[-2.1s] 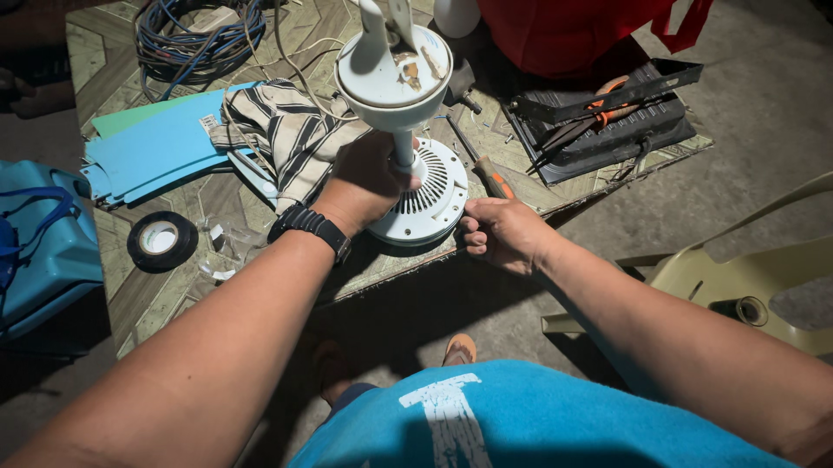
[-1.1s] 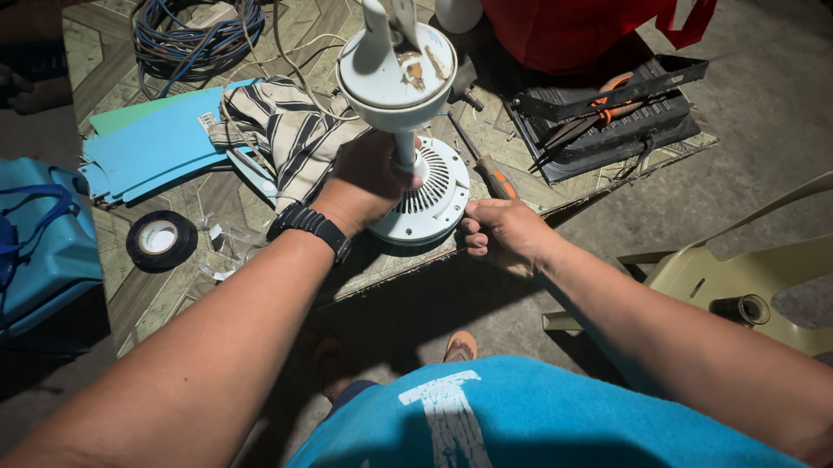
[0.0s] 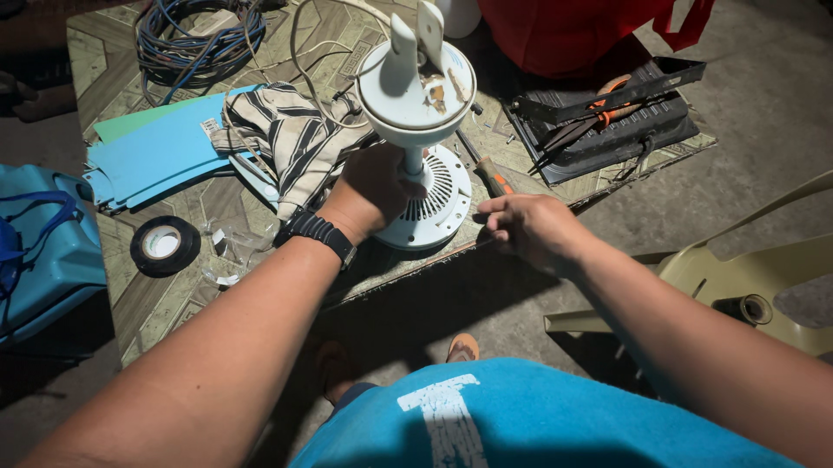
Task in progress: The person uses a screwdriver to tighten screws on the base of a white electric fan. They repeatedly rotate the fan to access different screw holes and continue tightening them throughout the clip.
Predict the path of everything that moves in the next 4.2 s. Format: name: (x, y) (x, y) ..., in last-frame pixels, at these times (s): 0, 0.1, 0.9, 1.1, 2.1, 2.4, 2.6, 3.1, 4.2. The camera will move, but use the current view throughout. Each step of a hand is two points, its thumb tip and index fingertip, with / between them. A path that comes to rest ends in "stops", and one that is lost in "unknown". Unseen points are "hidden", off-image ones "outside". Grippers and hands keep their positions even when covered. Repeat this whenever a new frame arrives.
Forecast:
orange-handled screwdriver: (483, 165) (483, 165) (483, 165) (483, 165) (483, 165) (483, 165) (483, 165) (483, 169) (536, 169)
right hand: (498, 210)/(482, 212) (501, 215)/(490, 208) (468, 225)/(468, 215) (463, 228)/(465, 216) (456, 221)/(460, 213) (454, 218)/(464, 218) (456, 220)/(469, 217) (495, 200)/(506, 186) (568, 153)/(573, 141)

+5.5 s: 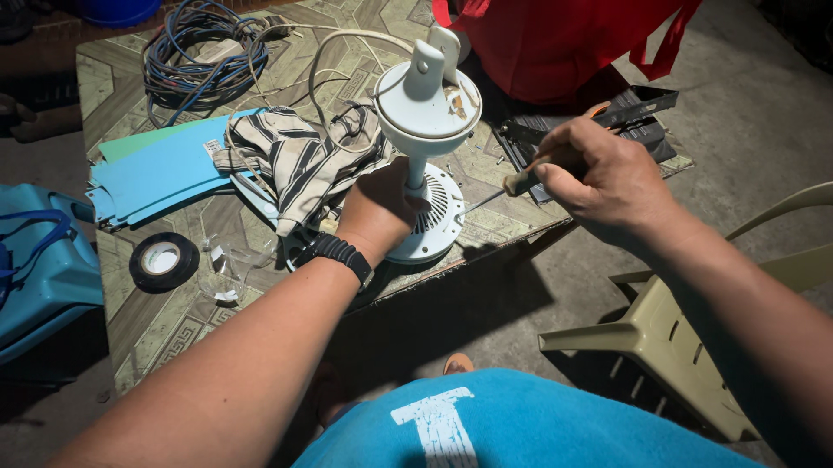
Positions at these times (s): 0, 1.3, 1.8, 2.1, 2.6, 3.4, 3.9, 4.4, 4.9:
orange-handled screwdriver: (519, 183) (523, 183) (509, 184) (514, 183) (504, 181) (509, 185) (491, 179) stops
right hand: (541, 171)/(548, 154) (548, 172)/(557, 153) (530, 179)/(532, 154) (535, 174)/(539, 155) (524, 188)/(520, 157) (530, 183)/(541, 163) (495, 168)/(511, 141) (478, 169)/(482, 123) (498, 166)/(512, 140)

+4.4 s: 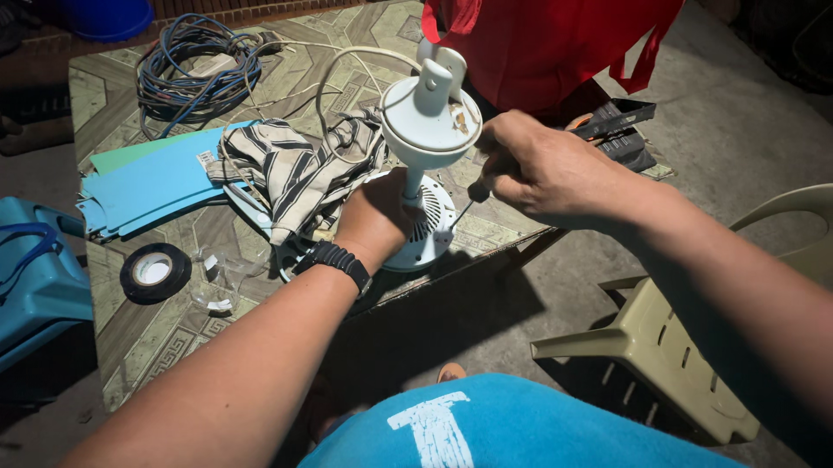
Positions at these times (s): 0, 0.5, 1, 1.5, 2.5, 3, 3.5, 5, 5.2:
right hand: (474, 180)/(476, 137) (492, 177)/(505, 153) (478, 178)/(485, 135) (479, 184)/(483, 150) (485, 171)/(491, 150) (495, 182)/(493, 137) (489, 178)/(500, 158) (486, 183)/(501, 164) (482, 183)/(488, 173)

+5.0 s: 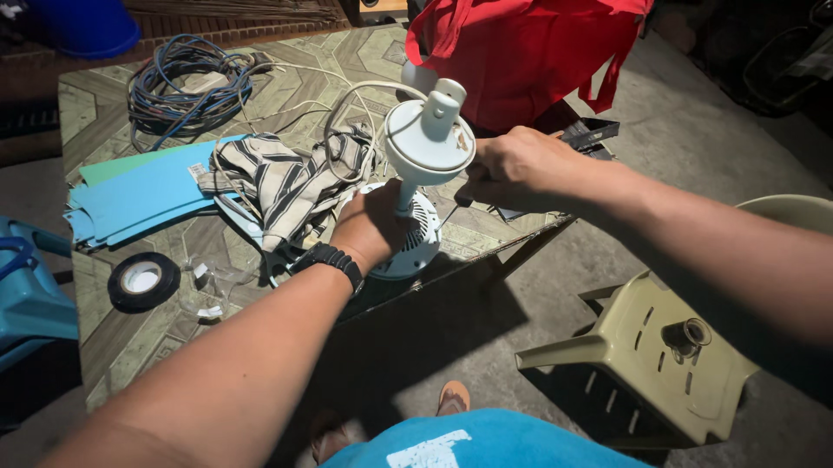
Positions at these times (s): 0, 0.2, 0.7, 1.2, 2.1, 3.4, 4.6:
white electric fan: (411, 186) (410, 187) (392, 171) (390, 174) (398, 179) (405, 183) (404, 185)
orange-handled screwdriver: (465, 198) (458, 201) (507, 155) (505, 222) (487, 222) (452, 219) (458, 212)
left hand: (412, 222)/(404, 197) (412, 221)/(404, 194) (393, 201)/(389, 190) (404, 207)/(395, 195) (407, 214)/(398, 205) (412, 216)/(404, 201) (411, 217)/(397, 205)
right hand: (467, 194)/(480, 176) (463, 194)/(468, 184) (529, 152)/(522, 161) (522, 227)/(521, 216) (500, 220)/(512, 204) (446, 215)/(467, 192) (467, 210)/(460, 180)

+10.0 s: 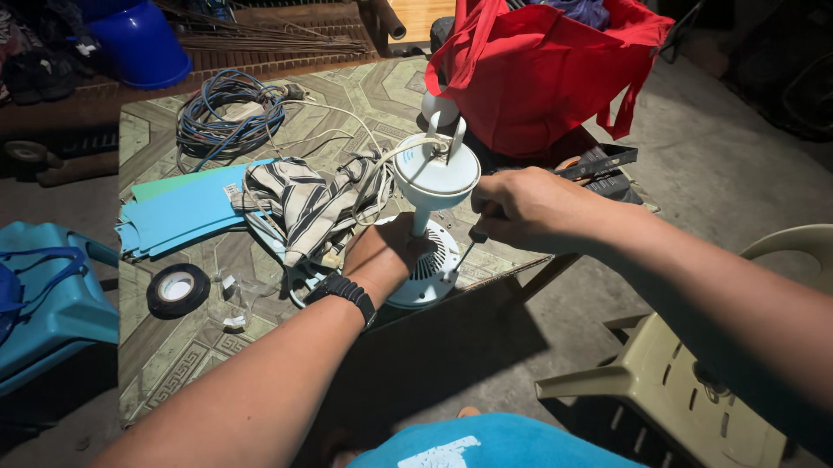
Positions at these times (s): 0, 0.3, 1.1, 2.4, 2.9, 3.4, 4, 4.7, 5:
white electric fan: (423, 214) (421, 217) (426, 221) (421, 214) (417, 210) (421, 211) (417, 204) (424, 196) (413, 200)
orange-handled screwdriver: (478, 234) (478, 234) (476, 241) (473, 250) (489, 233) (486, 235) (484, 224) (493, 222) (524, 187)
left hand: (434, 244)/(421, 232) (422, 246)/(415, 237) (479, 178)/(437, 120) (459, 196)/(435, 126) (457, 183)/(430, 122) (462, 188)/(433, 122) (459, 178)/(429, 115) (436, 220)/(429, 175) (420, 212)/(419, 203)
right hand: (479, 235)/(485, 208) (477, 235)/(475, 201) (494, 239)/(487, 210) (486, 245)/(511, 234) (498, 238)/(521, 224) (487, 234)/(515, 229) (481, 218)/(512, 212) (496, 224)/(512, 210) (536, 187)/(535, 191)

